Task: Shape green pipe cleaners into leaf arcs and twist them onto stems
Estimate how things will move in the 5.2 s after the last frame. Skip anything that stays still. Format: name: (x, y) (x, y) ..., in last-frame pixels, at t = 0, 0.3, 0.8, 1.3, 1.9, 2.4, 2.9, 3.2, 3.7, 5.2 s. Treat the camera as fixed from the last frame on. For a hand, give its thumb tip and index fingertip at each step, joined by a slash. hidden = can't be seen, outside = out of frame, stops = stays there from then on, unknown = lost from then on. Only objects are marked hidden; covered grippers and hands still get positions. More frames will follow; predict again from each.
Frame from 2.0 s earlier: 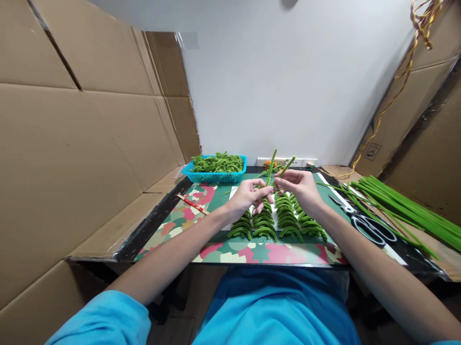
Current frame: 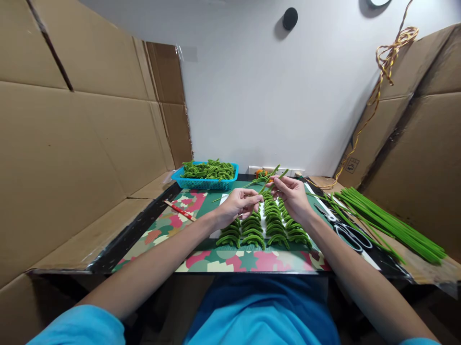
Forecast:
small bunch of green pipe cleaners: (267, 183) (267, 183) (268, 185) (269, 185) (268, 184) (269, 189) (269, 189) (268, 188) (267, 187) (273, 194)
left hand: (265, 197)/(259, 203) (267, 197)/(260, 202) (268, 201)/(261, 206) (268, 200)/(261, 205) (261, 194)/(257, 201) (261, 198)/(256, 206) (259, 204)/(253, 210) (260, 202)/(253, 210) (257, 200)/(252, 209) (268, 198)/(264, 209)
right hand: (273, 180)/(269, 180) (276, 178)/(274, 182) (281, 174)/(278, 177) (283, 173)/(277, 177) (279, 185)/(274, 169) (280, 181)/(278, 179) (284, 183)/(281, 180) (283, 178)/(280, 178) (285, 177)/(278, 173) (271, 183)/(268, 181)

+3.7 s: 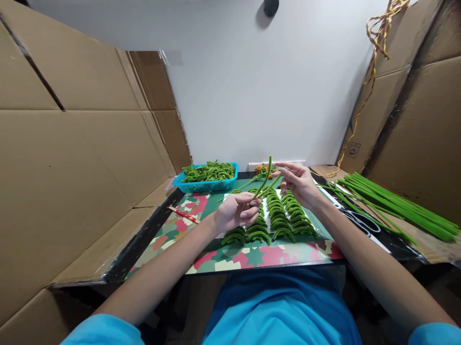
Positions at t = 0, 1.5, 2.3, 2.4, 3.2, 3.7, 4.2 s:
small bunch of green pipe cleaners: (264, 182) (271, 188) (269, 186) (269, 186) stops
left hand: (257, 197)/(252, 206) (267, 193)/(265, 205) (264, 189)/(262, 200) (265, 190)/(262, 201) (265, 191)/(265, 202) (264, 192)/(261, 205) (265, 193)/(265, 202)
right hand: (281, 170)/(275, 167) (269, 178)/(266, 176) (277, 168)/(274, 167) (277, 169)/(275, 166) (263, 187)/(261, 181) (277, 169)/(275, 171) (275, 170)/(270, 175)

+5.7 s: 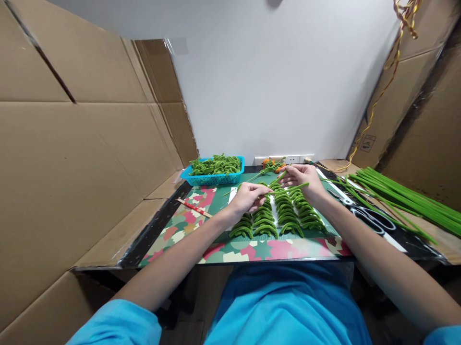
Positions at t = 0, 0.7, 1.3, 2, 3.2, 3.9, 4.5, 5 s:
small bunch of green pipe cleaners: (277, 186) (282, 181) (284, 178) (283, 174) (280, 173) (272, 178) stops
left hand: (272, 189)/(276, 194) (276, 186)/(281, 193) (274, 183)/(273, 196) (276, 186)/(279, 198) (263, 175)/(264, 178) (269, 179)/(266, 180) stops
right hand: (282, 165)/(281, 172) (291, 158)/(287, 164) (277, 181)/(276, 174) (278, 176)/(272, 167) (279, 172)/(276, 174) (273, 179)/(269, 179) (272, 182)/(270, 182) (271, 184)/(268, 179)

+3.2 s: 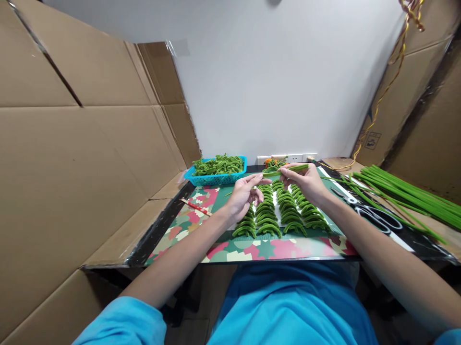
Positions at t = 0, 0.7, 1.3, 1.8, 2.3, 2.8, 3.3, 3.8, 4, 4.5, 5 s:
small bunch of green pipe cleaners: (282, 172) (274, 177) (273, 178) (273, 178) (269, 180) (270, 180) (272, 180) (268, 179) (268, 178) (271, 183) (272, 182)
left hand: (265, 174)/(266, 177) (271, 178)/(269, 179) (271, 178)/(266, 180) (271, 178)/(267, 181) (270, 178)/(266, 184) (270, 178)/(266, 184) (271, 179)/(267, 184) (273, 180)/(268, 182) (272, 178)/(267, 182) (276, 185)/(270, 187) (276, 184)/(271, 186)
right hand: (281, 170)/(279, 173) (275, 178)/(272, 178) (274, 181)/(272, 181) (273, 183)/(271, 178) (283, 181)/(274, 183) (275, 182)/(274, 183) (276, 179)/(280, 181) (274, 184)/(268, 186) (276, 184)/(268, 185) (275, 187)/(276, 195) (274, 186)/(278, 196)

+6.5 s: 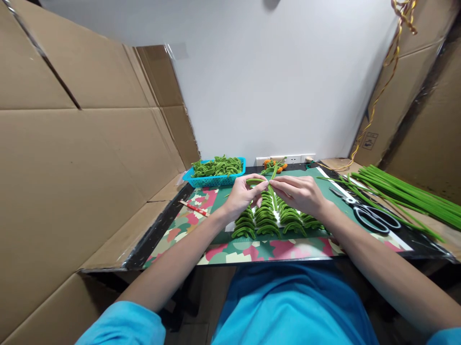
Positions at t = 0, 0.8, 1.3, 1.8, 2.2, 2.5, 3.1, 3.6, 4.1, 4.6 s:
left hand: (273, 182)/(268, 183) (271, 181)/(266, 179) (268, 177)/(264, 179) (271, 181)/(268, 183) (272, 183)/(270, 185) (272, 184)/(270, 186) (265, 188)/(272, 187) (269, 181)/(267, 183) (272, 184)/(267, 184) (269, 180)/(264, 182)
right hand: (275, 188)/(268, 187) (266, 179)/(271, 186) (271, 180)/(271, 184) (276, 183)/(270, 182) (279, 184)/(269, 182) (278, 185)/(268, 185) (267, 182)/(273, 190) (268, 180)/(269, 184) (269, 185)/(267, 185) (271, 182)/(264, 176)

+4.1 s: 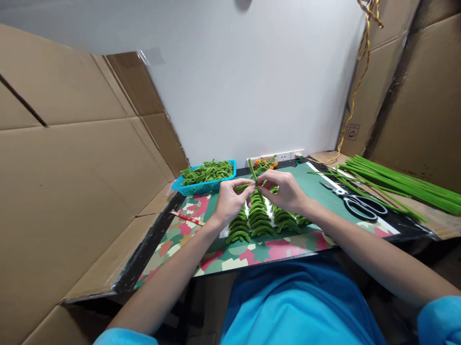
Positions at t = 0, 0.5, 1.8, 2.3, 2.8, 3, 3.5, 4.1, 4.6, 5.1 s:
left hand: (261, 186)/(257, 186) (258, 182)/(254, 185) (259, 190)/(254, 195) (261, 191)/(258, 189) (256, 182)/(257, 185) (257, 182)/(258, 185) (254, 179)/(251, 179) (257, 183)/(252, 177) (260, 182)/(258, 183) (265, 188)/(264, 185)
right hand: (259, 187)/(257, 188) (261, 184)/(253, 179) (258, 194)/(252, 183) (255, 197)/(250, 190) (261, 189)/(258, 177) (261, 188)/(261, 178) (264, 184)/(265, 173) (258, 191)/(260, 182) (258, 184)/(261, 188) (260, 186)/(262, 179)

